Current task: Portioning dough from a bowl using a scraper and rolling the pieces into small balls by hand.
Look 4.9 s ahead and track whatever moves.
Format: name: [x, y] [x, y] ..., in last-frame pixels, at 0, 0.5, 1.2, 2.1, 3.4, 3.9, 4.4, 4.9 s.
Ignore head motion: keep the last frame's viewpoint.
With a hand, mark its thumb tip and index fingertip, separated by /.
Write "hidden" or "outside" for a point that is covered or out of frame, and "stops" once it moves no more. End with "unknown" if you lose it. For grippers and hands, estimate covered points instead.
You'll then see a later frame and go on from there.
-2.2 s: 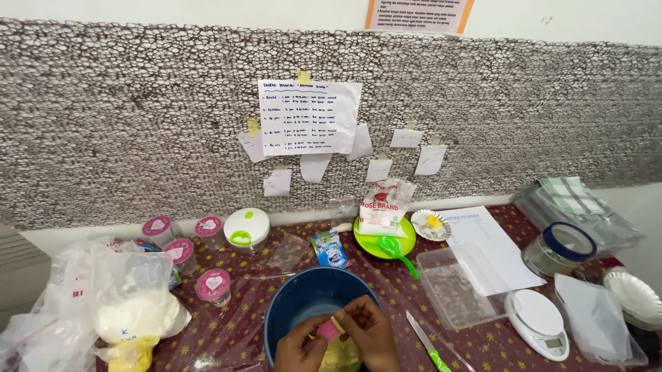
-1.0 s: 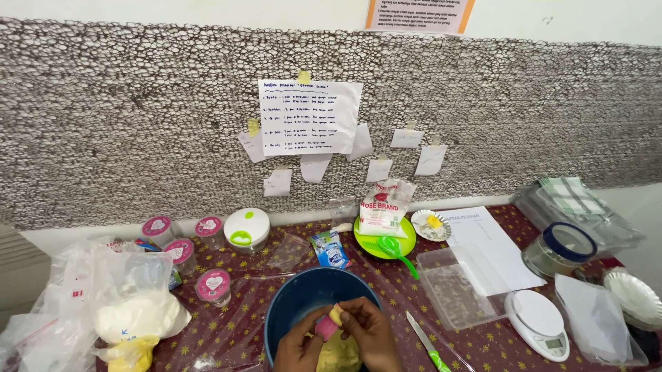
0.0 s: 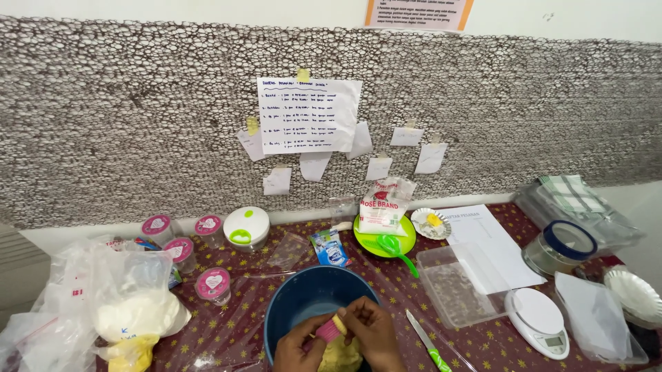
pink ridged scraper: [328, 331] [327, 329] [325, 325] [317, 319] [322, 325] [320, 323] [324, 324] [325, 329]
small yellow dough piece: [339, 324] [338, 321] [337, 314] [327, 305] [333, 315] [330, 310] [336, 314] [337, 323]
left hand: [318, 340]/[335, 316] [318, 337]/[331, 316] [319, 331]/[330, 305] [311, 328]/[317, 298] [314, 337]/[327, 311] [314, 330]/[322, 311] [317, 334]/[329, 310] [317, 337]/[331, 319]
right hand: [339, 310]/[346, 320] [341, 309]/[342, 317] [348, 303]/[338, 308] [332, 331]/[324, 328] [343, 308]/[342, 315] [342, 331]/[328, 324] [350, 304]/[340, 302] [339, 312]/[339, 320]

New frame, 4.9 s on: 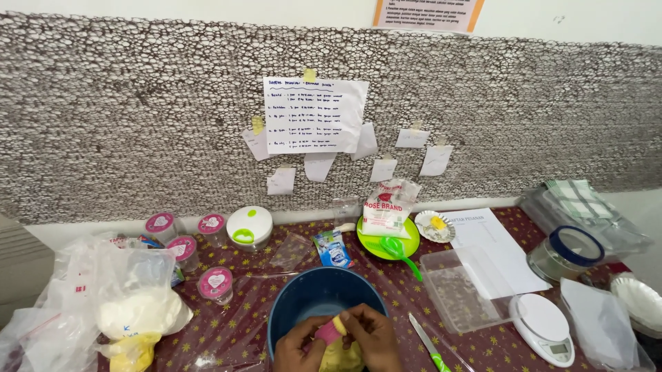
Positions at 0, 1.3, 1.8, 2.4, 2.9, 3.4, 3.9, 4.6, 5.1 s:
small yellow dough piece: [339, 325] [341, 318] [334, 310] [335, 312] [337, 316] [340, 321] [341, 324] [342, 318] [335, 311]
left hand: [319, 340]/[334, 322] [319, 338]/[330, 318] [312, 334]/[325, 299] [314, 338]/[327, 302] [313, 337]/[331, 305] [318, 340]/[335, 308] [319, 339]/[338, 311] [320, 342]/[334, 305] [315, 336]/[328, 300]
right hand: [342, 314]/[342, 323] [347, 312]/[343, 316] [341, 319]/[335, 303] [346, 315]/[338, 304] [345, 314]/[339, 311] [346, 311]/[343, 318] [345, 311]/[345, 322] [346, 311]/[345, 317] [341, 320]/[340, 308]

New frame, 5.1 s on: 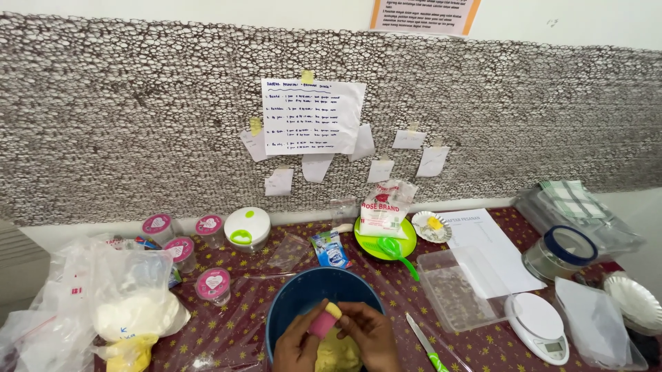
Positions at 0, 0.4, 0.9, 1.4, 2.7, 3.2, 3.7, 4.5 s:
pink ridged scraper: [323, 323] [324, 327] [326, 322] [329, 321] [329, 319] [326, 317] [320, 309] [322, 310]
small yellow dough piece: [333, 310] [335, 314] [338, 310] [340, 309] [437, 267] [427, 271] stops
left hand: [314, 335]/[326, 300] [313, 338]/[328, 304] [319, 335]/[327, 309] [320, 333]/[329, 313] [318, 332]/[327, 307] [316, 329]/[324, 308] [313, 323]/[318, 303] [315, 321]/[320, 304]
right hand: [339, 320]/[338, 307] [339, 321]/[338, 311] [337, 316]/[339, 303] [343, 313]/[337, 297] [432, 269]/[421, 258] [436, 268]/[431, 259] [347, 371]/[336, 340] [350, 361]/[341, 356]

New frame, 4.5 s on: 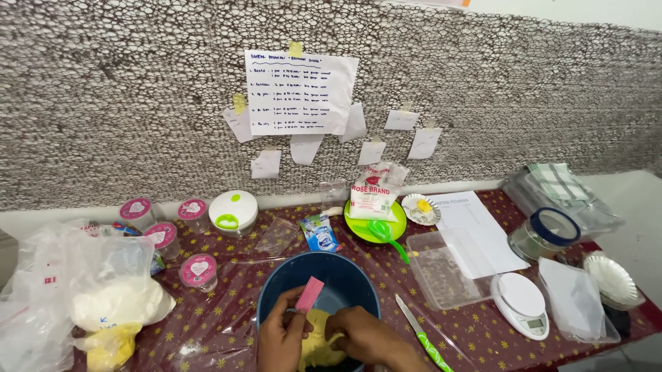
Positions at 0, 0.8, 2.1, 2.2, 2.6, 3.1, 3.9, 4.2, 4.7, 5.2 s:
pink ridged scraper: [309, 296] [310, 295] [322, 298] [322, 297] [320, 299] [328, 304] [328, 311] [332, 305] stops
small yellow dough piece: hidden [338, 311] [324, 310] [324, 311] [327, 304] [322, 310] stops
left hand: [301, 308]/[307, 290] [302, 308]/[308, 290] [313, 315]/[318, 289] [313, 315]/[317, 288] [309, 315]/[317, 289] [319, 312]/[322, 296] [320, 312]/[315, 316] [319, 311]/[319, 310] stops
right hand: [338, 345]/[328, 340] [333, 317]/[335, 310] [322, 313]/[320, 306] [321, 316]/[319, 307] [324, 310]/[328, 300] [323, 310]/[327, 293] [318, 321]/[314, 303] [324, 314]/[319, 302] [325, 309]/[322, 296] [327, 312]/[321, 289]

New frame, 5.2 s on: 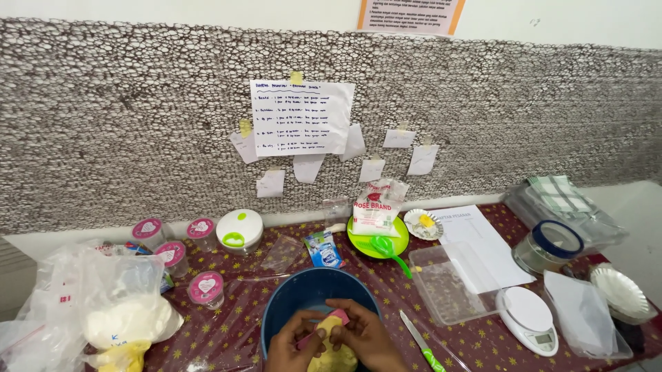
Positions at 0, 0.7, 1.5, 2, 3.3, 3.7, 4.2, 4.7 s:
left hand: [325, 328]/[327, 321] [324, 325]/[325, 326] [325, 328]/[327, 322] [322, 326]/[326, 325] [324, 323]/[321, 336] [324, 325]/[322, 335] [318, 325]/[325, 320] [319, 323]/[327, 324]
right hand: [331, 327]/[326, 304] [322, 335]/[323, 313] [327, 333]/[322, 306] [328, 325]/[322, 310] [323, 336]/[319, 310] stops

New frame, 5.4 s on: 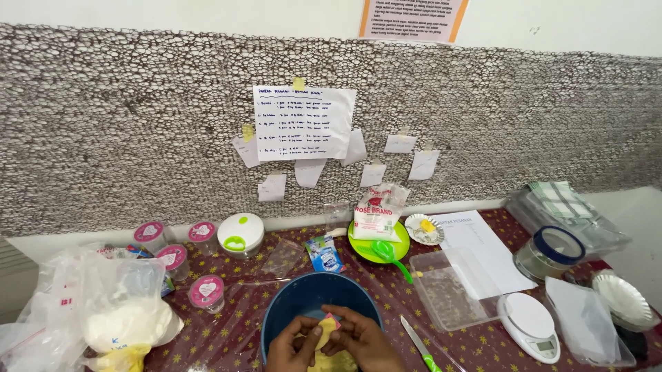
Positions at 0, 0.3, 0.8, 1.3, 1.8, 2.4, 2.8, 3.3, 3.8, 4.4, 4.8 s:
right hand: [329, 333]/[321, 308] [327, 336]/[321, 307] [324, 339]/[321, 313] [330, 328]/[322, 313] [330, 323]/[327, 325] [330, 323]/[328, 330] [332, 322]/[327, 322] [334, 318]/[327, 311] [330, 318]/[327, 310] [329, 316]/[332, 324] [339, 311]/[331, 320]

